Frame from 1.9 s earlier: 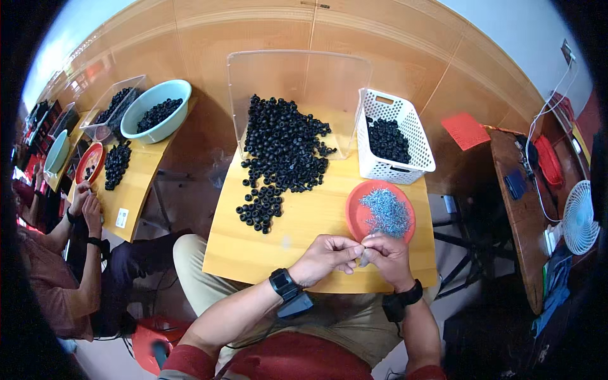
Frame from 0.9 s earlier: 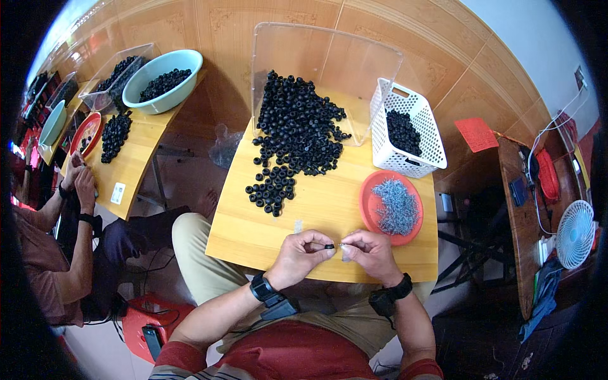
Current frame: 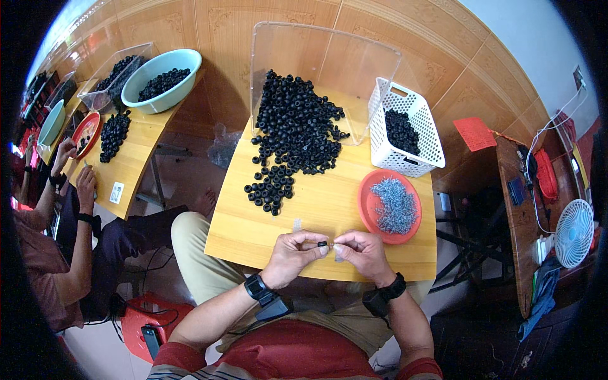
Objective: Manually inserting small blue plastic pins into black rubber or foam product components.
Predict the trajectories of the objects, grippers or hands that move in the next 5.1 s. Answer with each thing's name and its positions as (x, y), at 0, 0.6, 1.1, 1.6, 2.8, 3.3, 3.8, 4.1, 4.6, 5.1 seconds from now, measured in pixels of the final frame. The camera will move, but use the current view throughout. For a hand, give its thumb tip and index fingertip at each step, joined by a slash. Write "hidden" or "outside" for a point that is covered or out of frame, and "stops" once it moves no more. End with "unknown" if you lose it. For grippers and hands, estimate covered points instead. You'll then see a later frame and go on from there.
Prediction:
black plastic ring cap: (322, 244) (324, 246) (322, 250) (313, 237) stops
small black plastic insert: hidden hidden hidden hidden (337, 172) (333, 194) (329, 218) (327, 220) (322, 227) (317, 234)
left hand: (325, 250)/(325, 240) (324, 252)/(323, 241) (324, 253)/(324, 246) (315, 243)/(315, 233) stops
right hand: (337, 248)/(334, 244) (332, 249)/(329, 246) (330, 251)/(329, 247) (321, 247)/(321, 236) (336, 175)/(338, 171) (332, 206)/(329, 200) (329, 222)/(324, 214) (328, 225)/(322, 217) (318, 237)/(311, 231) (318, 237)/(315, 233)

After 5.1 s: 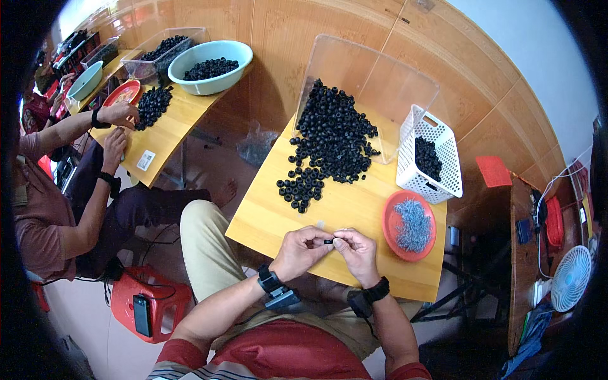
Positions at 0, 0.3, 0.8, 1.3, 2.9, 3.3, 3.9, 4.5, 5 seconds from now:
black plastic ring cap: (329, 241) (329, 241) (331, 243) (329, 245) (331, 246) (331, 247) (330, 249) (441, 165) hidden
right hand: (335, 241)/(334, 237) (338, 240)/(336, 239) (337, 242)/(335, 241) (336, 244)/(331, 242) (339, 243)/(333, 241) (337, 245)/(332, 244) (337, 245)/(336, 245) (436, 161)/(443, 157) (365, 186)/(367, 176)

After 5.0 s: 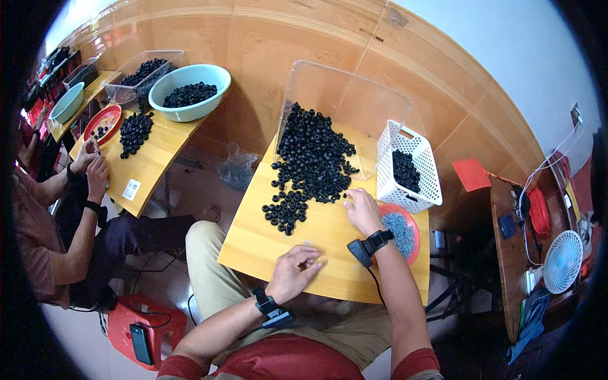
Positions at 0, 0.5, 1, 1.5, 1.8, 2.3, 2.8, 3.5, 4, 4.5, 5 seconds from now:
black plastic ring cap: (289, 232) (289, 232) (288, 232) (300, 243) (307, 262) (312, 265) (316, 267) (316, 267) (317, 268) (316, 268) (324, 266)
left hand: (322, 264)/(318, 256) (323, 264)/(321, 257) (308, 267)/(308, 260) (295, 263)/(295, 253) (304, 269)/(306, 256) (311, 272)/(310, 262) (315, 272)/(317, 264) (316, 273)/(317, 265) (315, 273)/(316, 265) (315, 274)/(316, 265) (328, 268)/(325, 265)
right hand: (346, 203)/(347, 193) (342, 205)/(345, 197) (294, 240)/(291, 228) (297, 249)/(300, 238) (309, 264)/(305, 261) (373, 242)/(374, 232) (384, 240)/(382, 237) (382, 234)/(383, 232) (383, 237)/(379, 237) (381, 243)/(377, 239) (382, 241)/(383, 236)

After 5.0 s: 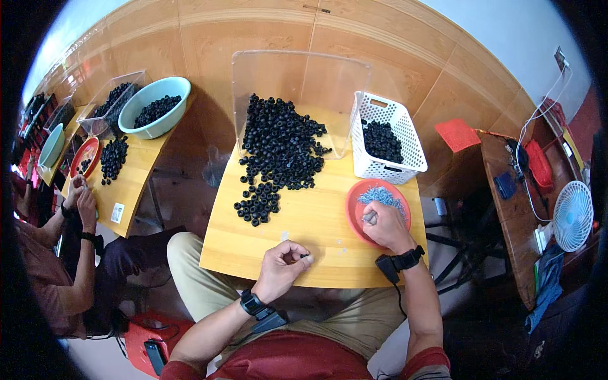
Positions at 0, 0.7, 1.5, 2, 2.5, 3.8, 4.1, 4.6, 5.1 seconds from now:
black plastic ring cap: (304, 256) (312, 253) (322, 248) (324, 253) (317, 255) (292, 246) stops
small bluish pin: hidden hidden (356, 219) (332, 246) (323, 253) hidden hidden hidden hidden
left hand: (310, 258)/(307, 255) (338, 247)/(332, 249) (328, 253)/(327, 246) (329, 257)/(327, 251) (320, 259)/(317, 252) (296, 249)/(294, 242) stops
right hand: (368, 220)/(368, 215) (363, 221)/(366, 220) (362, 226)/(359, 220) (333, 248)/(332, 244) (326, 256)/(324, 251) (315, 198)/(319, 188) (315, 188)/(320, 181) (319, 196)/(322, 194) (321, 213)/(320, 210)

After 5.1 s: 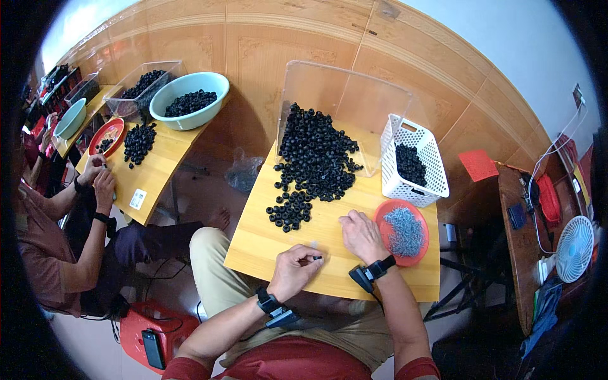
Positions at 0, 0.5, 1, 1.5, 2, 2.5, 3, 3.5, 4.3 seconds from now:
small black plastic insert: hidden hidden hidden hidden hidden (338, 241) (329, 252) (325, 258) hidden
right hand: (348, 226)/(346, 223) (347, 229)/(348, 225) (346, 231)/(344, 227) (346, 230)/(345, 229) (343, 235)/(347, 232) (338, 245)/(337, 242) (332, 253)/(328, 250) (327, 259)/(323, 258) (326, 258)/(317, 258)

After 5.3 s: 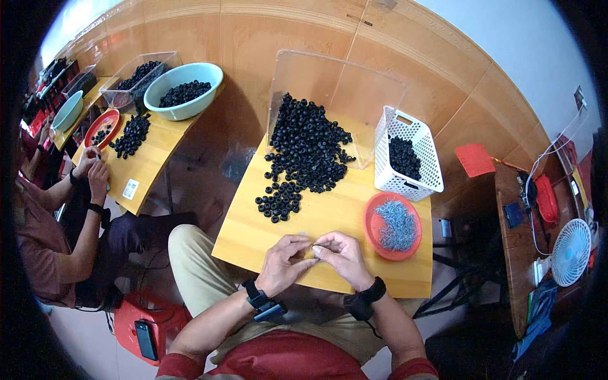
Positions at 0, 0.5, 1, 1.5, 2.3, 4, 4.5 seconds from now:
black plastic ring cap: (295, 209) (295, 209) (295, 209) (303, 216) (308, 251) (309, 250) hidden
left hand: (313, 259)/(310, 246) (310, 255)/(307, 241) (307, 252)/(306, 246) (307, 250)/(305, 243) (310, 258)/(306, 249) (311, 254)/(311, 246) (337, 257)/(336, 255)
right hand: (319, 245)/(319, 242) (375, 181)/(378, 175) (304, 215)/(301, 204) (303, 220)/(305, 214) (320, 250)/(318, 247) (381, 227)/(388, 224) (387, 227)/(398, 224)

